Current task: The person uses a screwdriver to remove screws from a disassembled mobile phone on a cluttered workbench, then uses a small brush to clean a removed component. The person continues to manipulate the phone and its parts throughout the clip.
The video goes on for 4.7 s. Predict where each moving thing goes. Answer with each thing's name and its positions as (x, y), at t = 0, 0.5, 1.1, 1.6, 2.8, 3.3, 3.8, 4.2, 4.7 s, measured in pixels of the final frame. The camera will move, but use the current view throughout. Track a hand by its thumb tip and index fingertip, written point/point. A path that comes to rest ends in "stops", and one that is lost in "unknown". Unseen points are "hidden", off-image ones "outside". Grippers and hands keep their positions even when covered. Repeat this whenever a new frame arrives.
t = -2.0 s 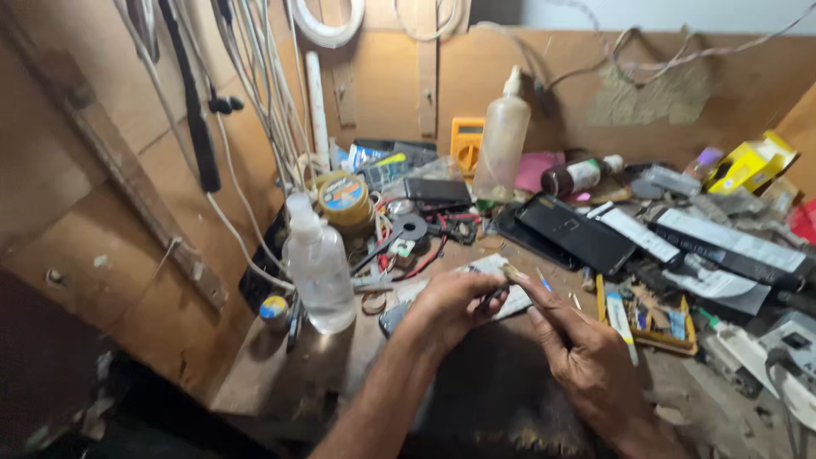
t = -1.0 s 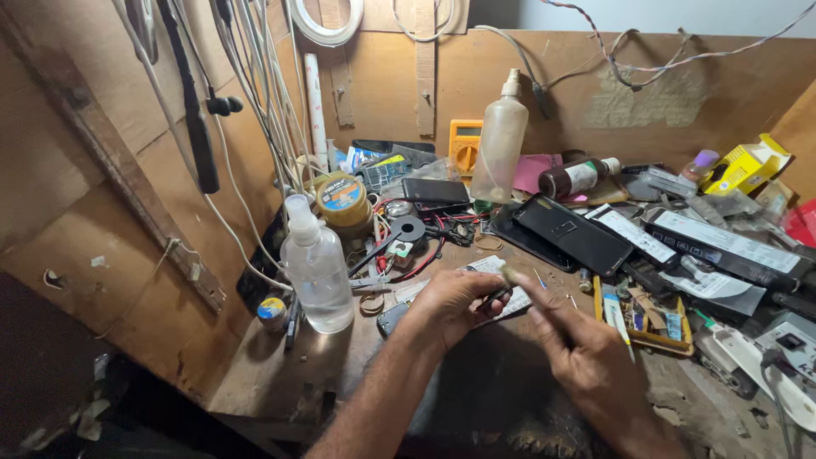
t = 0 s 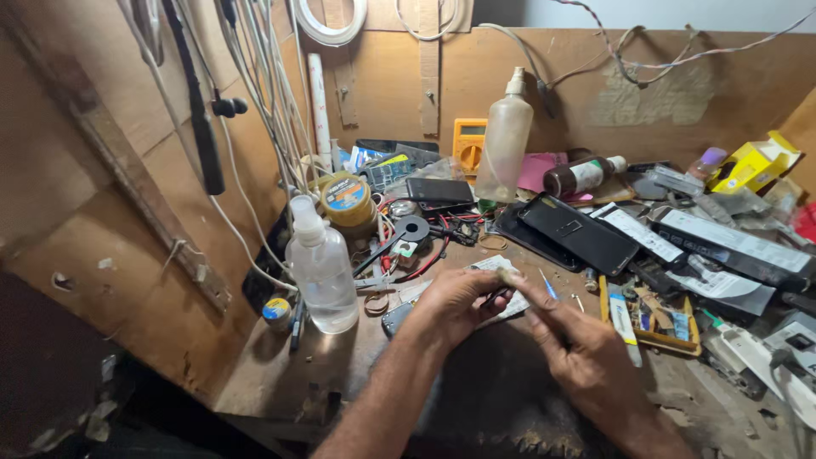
green and white toothbrush: (533, 303) (547, 299) (562, 296) (540, 311) (562, 294) (537, 299) (559, 283) (559, 287) (561, 267)
small black phone component: (493, 296) (503, 295) (495, 296) (495, 303) (474, 282) (487, 280) (495, 285) (482, 277) (493, 279)
left hand: (505, 274)/(509, 276) (507, 279)/(509, 278) (503, 279)/(508, 281) (507, 280)/(512, 284) (480, 265)/(488, 254) (486, 272)/(494, 255) (491, 281)/(497, 261) (483, 262)/(495, 257) (489, 262)/(501, 254)
right hand: (528, 320)/(520, 279) (539, 311)/(530, 271) (562, 318)/(558, 283) (532, 320)/(526, 276) (555, 300)/(556, 269) (527, 299)/(521, 261) (551, 291)/(549, 259) (550, 294)/(550, 257) (528, 270)/(531, 276)

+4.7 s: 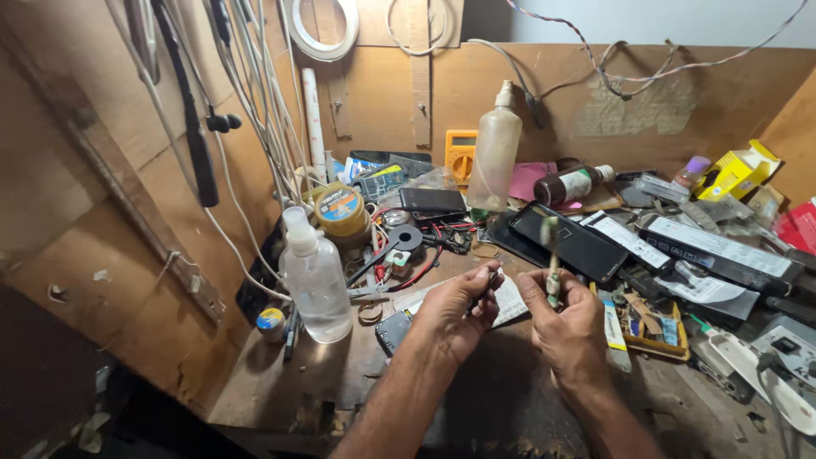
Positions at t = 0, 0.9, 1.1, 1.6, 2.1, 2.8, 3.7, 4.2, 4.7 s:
green and white toothbrush: (553, 275) (537, 277) (550, 274) (549, 281) (577, 279) (534, 278) (549, 283) (529, 287) (565, 284)
small black phone component: (487, 288) (490, 301) (502, 302) (497, 306) (495, 306) (497, 310) (497, 305) (495, 310) (492, 300)
left hand: (483, 271)/(495, 264) (496, 281)/(500, 271) (503, 285)/(507, 274) (497, 289)/(503, 276) (493, 285)/(501, 275) (502, 282)/(507, 275) (492, 286)/(500, 275) (499, 284)/(505, 276) (489, 279)/(496, 272)
right hand: (521, 278)/(524, 284) (510, 286)/(513, 289) (523, 281)/(523, 287) (521, 290)/(522, 294) (545, 287)/(545, 282) (511, 288)/(521, 285) (516, 289)/(523, 285) (509, 293)/(515, 284) (540, 294)/(543, 297)

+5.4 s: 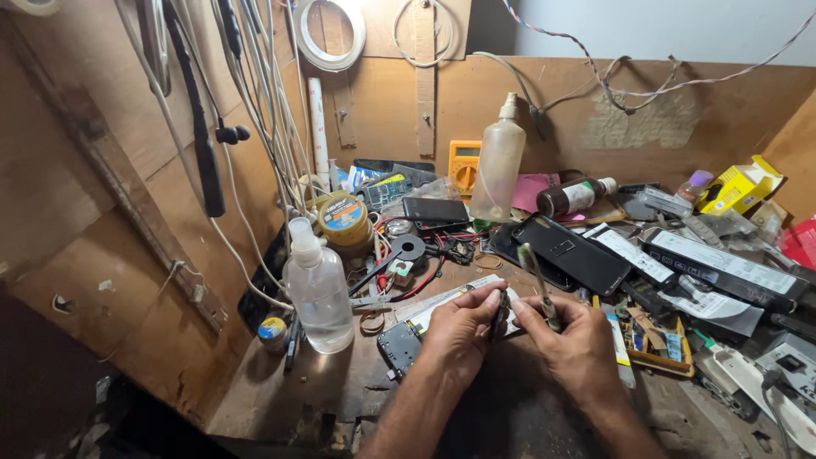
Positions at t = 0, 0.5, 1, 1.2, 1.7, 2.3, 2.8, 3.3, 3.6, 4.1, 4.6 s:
green and white toothbrush: (543, 293) (539, 292) (544, 295) (536, 298) (524, 297) (546, 293) (534, 295) (526, 291) (550, 275) (577, 283) (569, 282)
right hand: (521, 309)/(520, 308) (518, 307)/(520, 310) (517, 305)/(521, 296) (515, 306)/(521, 297) (511, 311)/(518, 301) (521, 305)/(522, 303) (514, 310)/(518, 310) (507, 308)/(515, 307) (534, 288)/(543, 293) (561, 292)/(574, 301) (565, 290)/(574, 282)

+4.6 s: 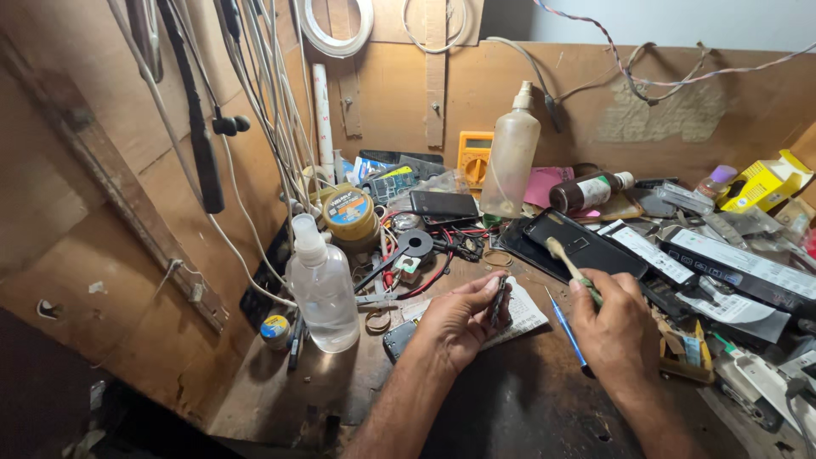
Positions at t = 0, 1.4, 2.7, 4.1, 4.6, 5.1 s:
green and white toothbrush: (579, 277) hidden (578, 292) (539, 302) (524, 307) (521, 308)
small black phone component: (498, 302) (518, 314) (485, 289) stops
left hand: (493, 282)/(504, 275) (509, 303)/(517, 303) (472, 267)/(485, 283) (468, 264)/(472, 269) (476, 268)/(479, 270) (477, 270)/(478, 277)
right hand: (575, 285)/(584, 277) (528, 314)/(521, 298) (571, 305)/(590, 293) (516, 297)/(515, 266) (507, 299)/(509, 267) (505, 300)/(505, 270)

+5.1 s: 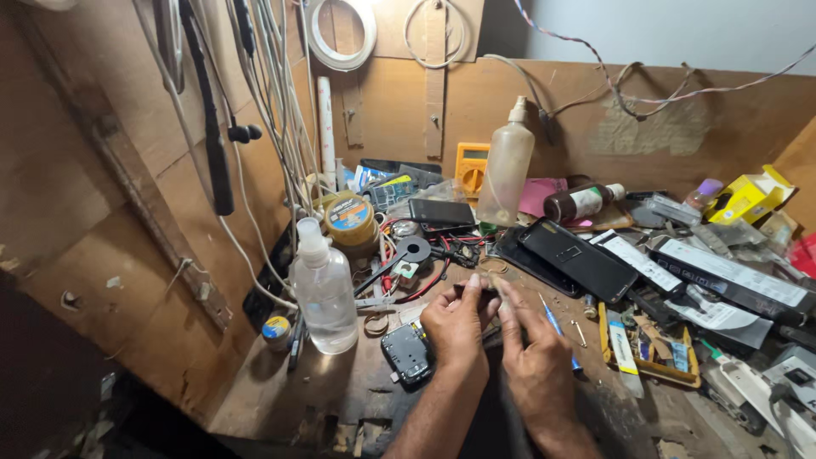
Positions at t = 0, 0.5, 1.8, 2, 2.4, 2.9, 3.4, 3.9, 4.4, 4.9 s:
green and white toothbrush: (516, 316) (518, 323) (576, 345) stops
small black phone component: (482, 296) (484, 299) (490, 312) (492, 312) (500, 310) (490, 308) (491, 311) (483, 306) (482, 309) (489, 309)
left hand: (474, 279)/(475, 286) (476, 278)/(474, 286) (475, 291)/(465, 281) (477, 291)/(465, 279) (474, 318)/(452, 282) (487, 350)/(455, 296) (485, 349)/(452, 296) (486, 350)/(454, 296) (485, 352)/(456, 303) (482, 356)/(459, 305)
right hand: (501, 308)/(501, 279) (500, 310)/(500, 282) (487, 332)/(500, 307) (490, 327)/(504, 307) (506, 324)/(519, 310) (495, 324)/(510, 311) (495, 327)/(512, 309) (488, 323)/(488, 292) (488, 330)/(487, 294) (484, 331)/(485, 303)

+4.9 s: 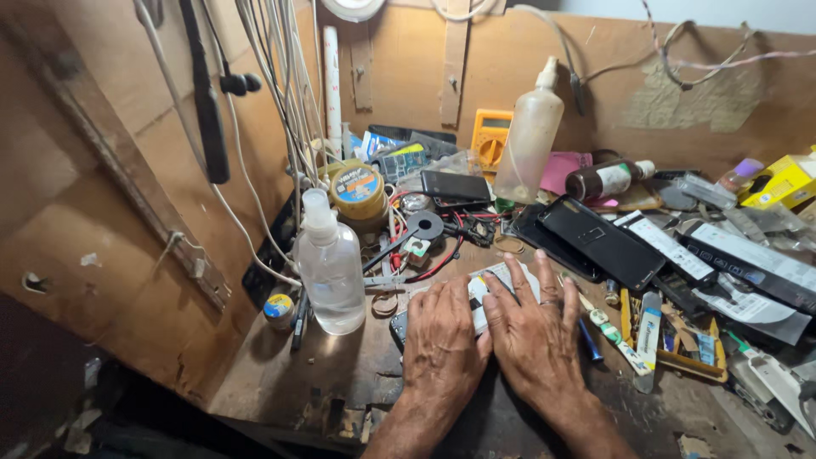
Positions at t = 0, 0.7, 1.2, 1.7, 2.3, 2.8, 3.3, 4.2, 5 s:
small black phone component: (497, 283) (506, 284) (505, 285) (505, 287) (506, 287) (505, 287) (505, 288) (505, 288) (500, 251)
disassembled mobile phone: (455, 314) (455, 314) (455, 314) (455, 314) (455, 314) (455, 314) (455, 314) (455, 314) (474, 272)
left hand: (487, 330)/(466, 279) (494, 320)/(479, 266) (500, 319)/(478, 266) (495, 321)/(477, 266) (495, 327)/(477, 270) (480, 323)/(477, 278) (493, 321)/(475, 268) (494, 321)/(490, 262) (487, 284)/(459, 207)
right hand: (491, 306)/(491, 277) (559, 297)/(540, 276) (527, 311)/(519, 284) (526, 308)/(522, 276) (511, 311)/(504, 275) (494, 314)/(499, 275) (529, 309)/(513, 286) (542, 302)/(526, 279) (569, 289)/(555, 278)

